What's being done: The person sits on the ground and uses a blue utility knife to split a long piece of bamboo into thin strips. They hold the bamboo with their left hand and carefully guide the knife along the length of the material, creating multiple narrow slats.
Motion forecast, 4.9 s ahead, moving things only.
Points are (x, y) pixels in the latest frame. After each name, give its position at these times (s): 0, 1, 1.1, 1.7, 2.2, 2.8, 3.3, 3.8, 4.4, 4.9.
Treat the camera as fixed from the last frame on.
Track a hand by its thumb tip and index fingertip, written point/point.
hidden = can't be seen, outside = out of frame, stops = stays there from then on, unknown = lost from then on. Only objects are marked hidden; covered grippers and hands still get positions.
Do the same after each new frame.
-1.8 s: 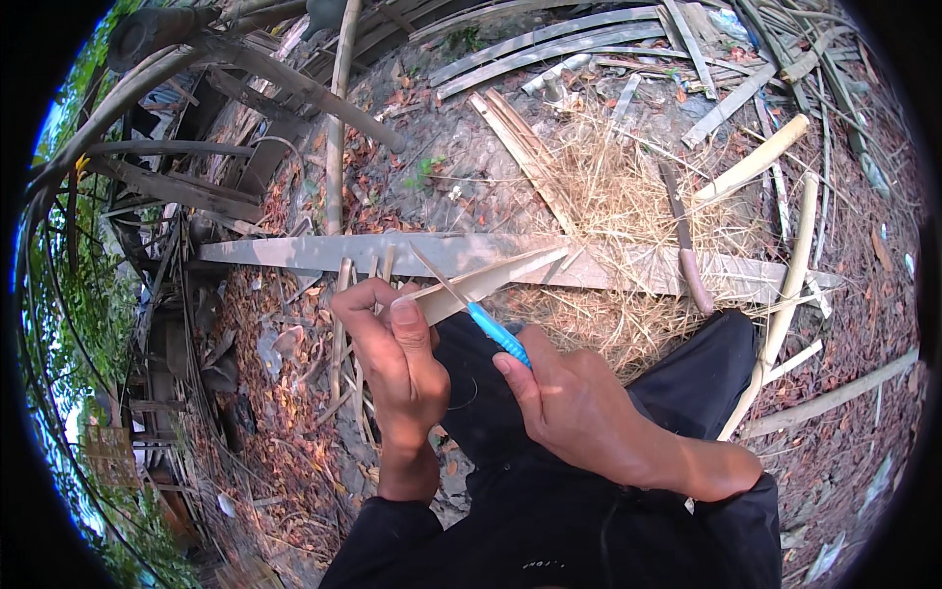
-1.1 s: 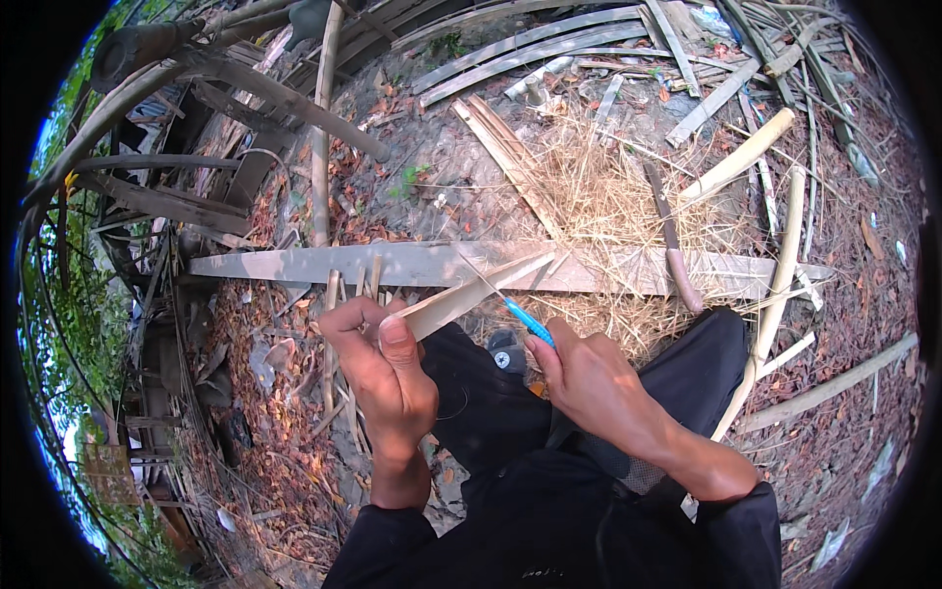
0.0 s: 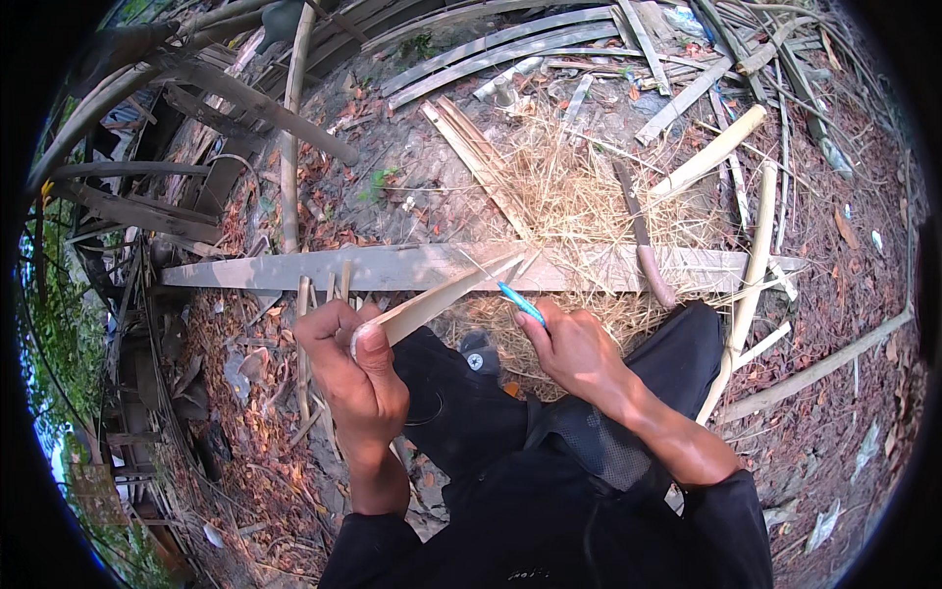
long flat bamboo strip: (439, 297) (434, 314) (439, 313) (431, 305) (425, 305) (419, 302) (427, 298) (434, 314) (445, 310) (442, 308)
blue-handled utility knife: (505, 289) (482, 303) (489, 305) (490, 289) (525, 266) (537, 271) (545, 269) (512, 276) (535, 278) (549, 275)
left hand: (364, 320)/(352, 315) (373, 386)/(342, 376) (376, 386)/(343, 376) (319, 373)/(302, 363) (299, 362)/(291, 352) (287, 354)/(273, 343) (289, 352)/(274, 337) (337, 384)/(314, 371) (334, 381)/(314, 366) (332, 381)/(310, 362)
right hand: (524, 318)/(542, 323) (507, 331)/(524, 331) (512, 332)/(527, 334) (515, 306)/(528, 313) (537, 292)/(552, 287) (545, 294)/(561, 300) (551, 283)/(563, 292) (528, 303)/(537, 315) (542, 302)/(550, 289) (552, 289)/(568, 297)

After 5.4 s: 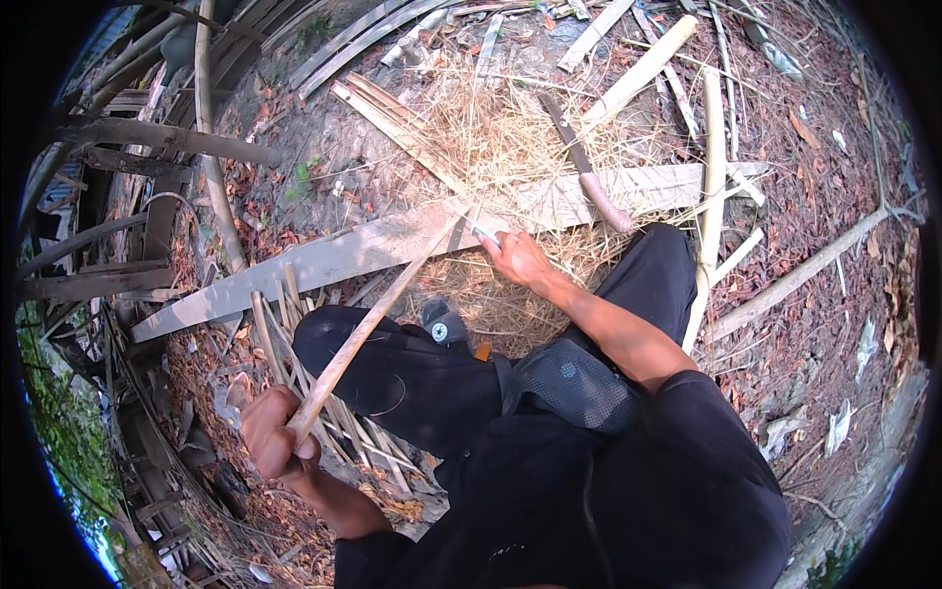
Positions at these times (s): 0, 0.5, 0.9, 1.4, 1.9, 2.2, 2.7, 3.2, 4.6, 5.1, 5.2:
long flat bamboo strip: (377, 312) (359, 327) (331, 336) (349, 332) (354, 320) (354, 314) (353, 310) (354, 305) (334, 316) (335, 319) (338, 326)
blue-handled utility knife: (477, 231) (482, 233) (380, 335) (454, 275) (458, 277) (453, 260) (470, 251) (460, 237) (495, 252) (352, 315) (365, 316)
left hand: (316, 452)/(276, 432) (334, 432)/(292, 423) (317, 394)/(278, 392) (336, 387)/(302, 404) (337, 387)/(300, 406) (321, 377)/(283, 402) (304, 385)/(267, 397) (279, 383)/(256, 389) (253, 397)/(241, 395) (256, 375)/(255, 392) (265, 380)/(260, 394)
right hand: (487, 240)/(505, 249) (484, 242)/(503, 255) (413, 372)/(442, 360) (469, 303)/(495, 306) (479, 313)/(498, 318) (472, 288)/(495, 295) (481, 275)/(501, 287) (476, 256)/(493, 273) (504, 260)/(526, 270) (396, 355)/(413, 340) (406, 347)/(426, 335)

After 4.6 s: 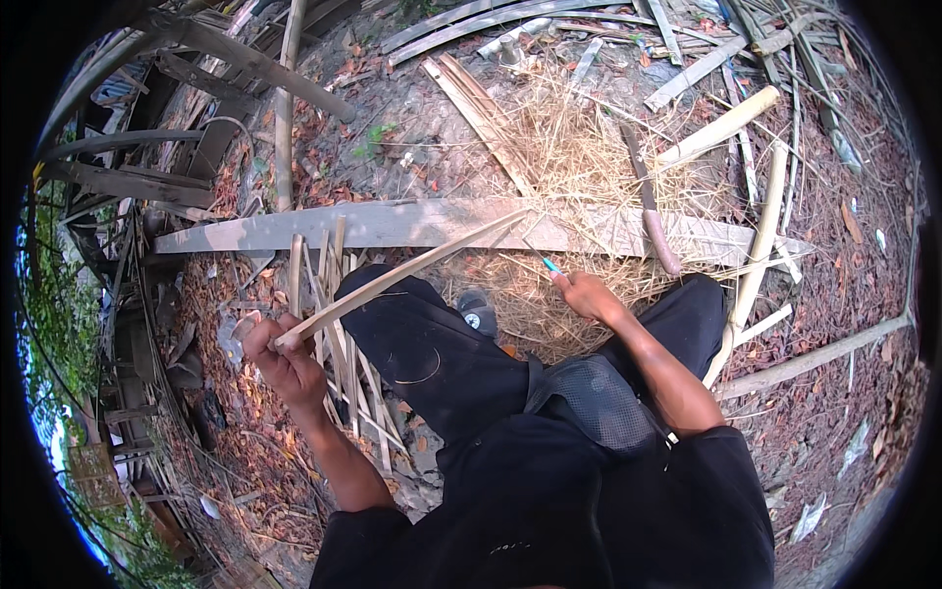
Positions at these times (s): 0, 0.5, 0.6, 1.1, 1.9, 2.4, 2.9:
long flat bamboo strip: (395, 275) (413, 275) (414, 282) (407, 277) (412, 271) (421, 266) (419, 259)
blue-handled utility knife: (546, 261) (419, 278) (430, 282) (558, 274) (583, 282) (489, 246) (506, 239)
left hand: (288, 333)/(275, 329) (313, 308)/(304, 325) (321, 316)/(308, 329) (326, 311)/(312, 316) (340, 306)/(319, 307) (337, 319)/(305, 314) (290, 322)/(271, 319)
right hand: (554, 270)/(570, 285) (454, 326)/(471, 317) (463, 322)/(483, 316) (567, 291)/(578, 297) (595, 303)/(606, 310) (511, 273)/(529, 288) (524, 261)/(537, 269)

